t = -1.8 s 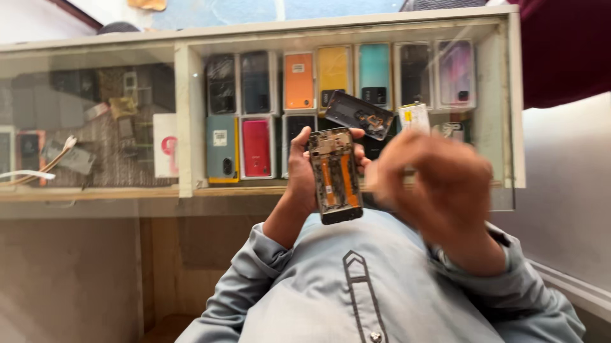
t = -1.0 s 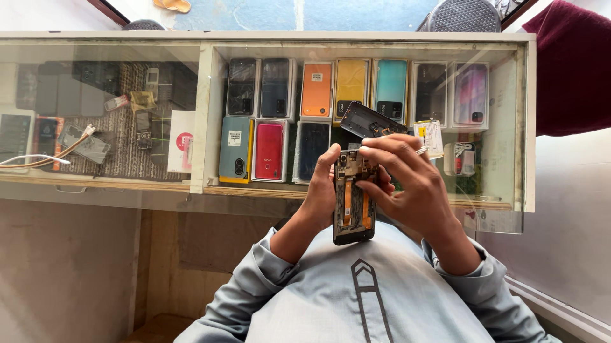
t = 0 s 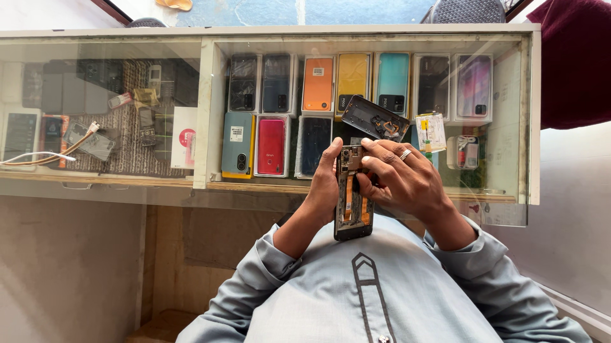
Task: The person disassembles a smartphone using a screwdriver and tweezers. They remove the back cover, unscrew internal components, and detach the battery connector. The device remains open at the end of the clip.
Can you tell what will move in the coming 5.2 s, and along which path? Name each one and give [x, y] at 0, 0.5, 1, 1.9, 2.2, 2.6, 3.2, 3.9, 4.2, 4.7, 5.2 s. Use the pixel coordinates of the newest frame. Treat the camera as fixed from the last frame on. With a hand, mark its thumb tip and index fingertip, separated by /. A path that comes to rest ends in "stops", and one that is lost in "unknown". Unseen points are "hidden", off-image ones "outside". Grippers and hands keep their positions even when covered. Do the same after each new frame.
left hand: [334, 140]/[369, 157] [339, 150]/[378, 163] [340, 149]/[379, 160] [336, 152]/[383, 151] [337, 154]/[377, 158] [340, 159]/[377, 158] [339, 157]/[378, 157] [346, 165]/[384, 154] [346, 164]/[387, 157] [343, 153]/[385, 156] [344, 154]/[383, 156]
right hand: [355, 173]/[368, 157] [357, 174]/[380, 151] [358, 172]/[390, 148] [359, 176]/[383, 131] [361, 176]/[367, 143] [361, 179]/[363, 145] [361, 177]/[367, 142] [366, 181]/[377, 148] [370, 158]/[380, 148] [372, 150]/[378, 144] [374, 150]/[374, 142]

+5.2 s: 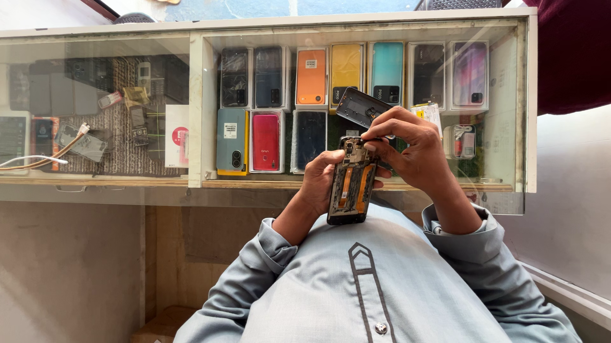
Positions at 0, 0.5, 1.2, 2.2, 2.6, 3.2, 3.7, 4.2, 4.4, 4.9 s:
opened smartphone with orange flex cables: [352, 181] [354, 181] [353, 180] [352, 179] [352, 179] [353, 180] [332, 180] stops
left hand: [338, 149]/[378, 150] [337, 151]/[377, 151] [336, 149]/[373, 153] [334, 147]/[367, 150] [334, 145]/[366, 152] [335, 146]/[366, 151] [310, 148]/[352, 136] [309, 150]/[352, 138] [312, 148]/[358, 138] [310, 149]/[359, 137]
right hand: [367, 144]/[367, 136] [367, 143]/[370, 139] [366, 143]/[370, 138] [362, 145]/[367, 142] [361, 149]/[366, 145] [368, 150]/[373, 149] [392, 122]/[394, 116] [386, 116]/[386, 111] [385, 124]/[385, 119] [384, 139]/[383, 135]

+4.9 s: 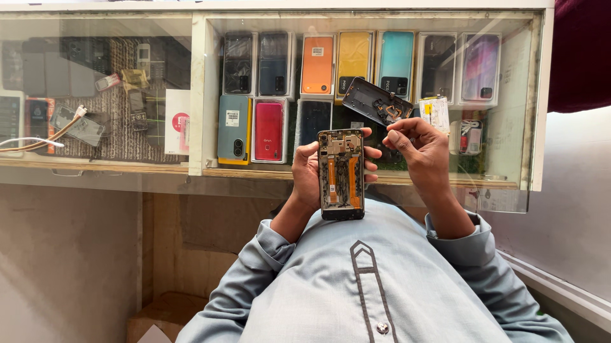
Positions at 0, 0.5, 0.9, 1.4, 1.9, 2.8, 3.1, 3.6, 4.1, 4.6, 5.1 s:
opened smartphone with orange flex cables: [341, 174] [340, 178] [338, 182] [336, 184] [346, 182] [347, 182] [348, 181] [346, 180] [361, 192] [349, 203] [346, 218]
left hand: [316, 140]/[367, 130] [318, 139]/[365, 129] [322, 142]/[368, 133] [325, 142]/[369, 134] [323, 145]/[373, 133] [327, 148]/[372, 137] [327, 148]/[371, 136] [324, 145]/[368, 134] [349, 150]/[388, 149] [341, 162]/[374, 162] [335, 178]/[366, 178]
right hand: [392, 132]/[390, 128] [388, 140]/[386, 136] [383, 147]/[380, 144] [376, 156]/[371, 152] [379, 156]/[375, 159] [375, 156]/[374, 158] [374, 150]/[374, 157] [389, 162]/[383, 162] [426, 188]/[419, 185] [431, 215]/[427, 209] [403, 199]/[397, 197]

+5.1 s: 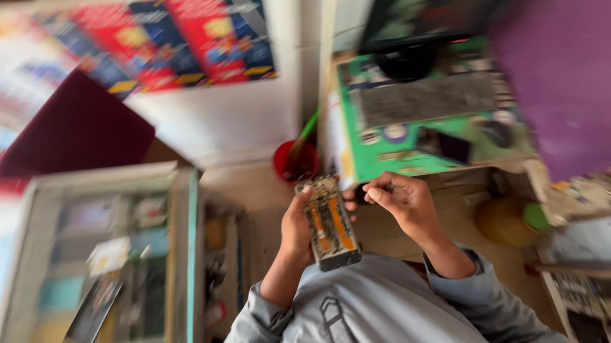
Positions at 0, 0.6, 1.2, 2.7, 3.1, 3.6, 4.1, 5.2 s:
opened smartphone with orange flex cables: [327, 222] [305, 238] [297, 234] [312, 222] [311, 214] [326, 198] [320, 177] [303, 152]
metal tweezers: hidden hidden hidden [356, 192] [364, 170] [368, 139] [353, 116] [343, 100]
left hand: [307, 189]/[337, 181] [279, 205]/[308, 192] [272, 200]/[302, 186] [295, 180]/[333, 177] [294, 177]/[331, 170] [301, 156]/[340, 150] [297, 140]/[329, 133] [283, 122]/[308, 115]
right hand: [373, 192]/[368, 191] [522, 20]/outside outside [383, 188]/[393, 183] [365, 171]/[364, 162] [368, 135]/[366, 132] [355, 112]/[354, 110] [344, 85]/[333, 84]

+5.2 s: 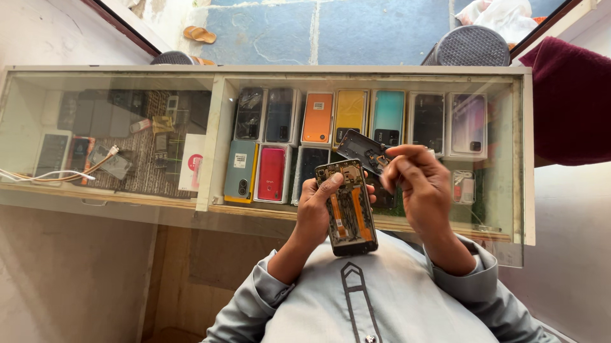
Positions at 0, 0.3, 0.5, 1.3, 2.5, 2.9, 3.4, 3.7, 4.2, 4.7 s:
metal tweezers: [397, 171] [385, 176] hidden hidden [388, 165] [388, 166] [386, 170] [385, 165] [394, 162] [389, 166]
left hand: [337, 175]/[361, 175] [344, 177]/[359, 177] [348, 179]/[361, 180] [346, 173]/[354, 178] [327, 166]/[353, 173] [330, 170]/[357, 178] [332, 171]/[358, 179] [334, 171]/[358, 177] [337, 171]/[355, 172] [340, 172]/[356, 171]
right hand: [403, 159]/[392, 155] [372, 175]/[367, 174] [370, 179]/[367, 176] [361, 173]/[361, 174] [402, 155]/[380, 155] [392, 163]/[379, 161] [386, 165]/[376, 162] [382, 162]/[372, 163] [402, 156]/[389, 152] [387, 164]/[378, 157]

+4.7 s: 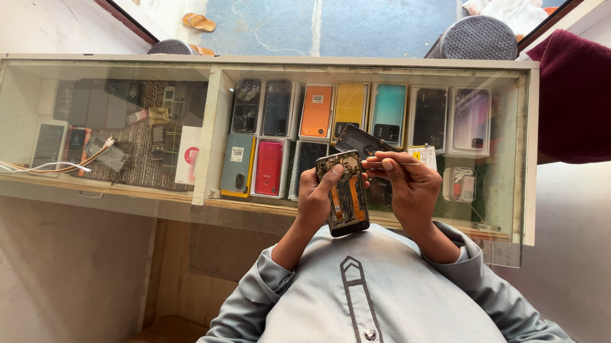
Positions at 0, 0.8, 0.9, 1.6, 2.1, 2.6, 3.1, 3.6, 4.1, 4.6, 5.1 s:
metal tweezers: [390, 163] [381, 165] [378, 171] [379, 172] [381, 168] hidden hidden hidden hidden hidden hidden
left hand: [339, 168]/[355, 167] [339, 169]/[352, 168] [343, 167]/[354, 166] [347, 165]/[358, 170] [338, 161]/[352, 163] [345, 163]/[352, 169] [347, 159]/[355, 163] [355, 163]/[358, 167] [348, 160]/[359, 165] stops
right hand: [387, 161]/[379, 153] [372, 163]/[368, 157] [365, 166]/[364, 158] [370, 161]/[369, 153] [384, 155]/[370, 149] [366, 161]/[363, 163] [367, 162]/[365, 157] [367, 164]/[370, 166] [370, 160]/[370, 162] [368, 160]/[368, 161] [374, 159]/[375, 160]

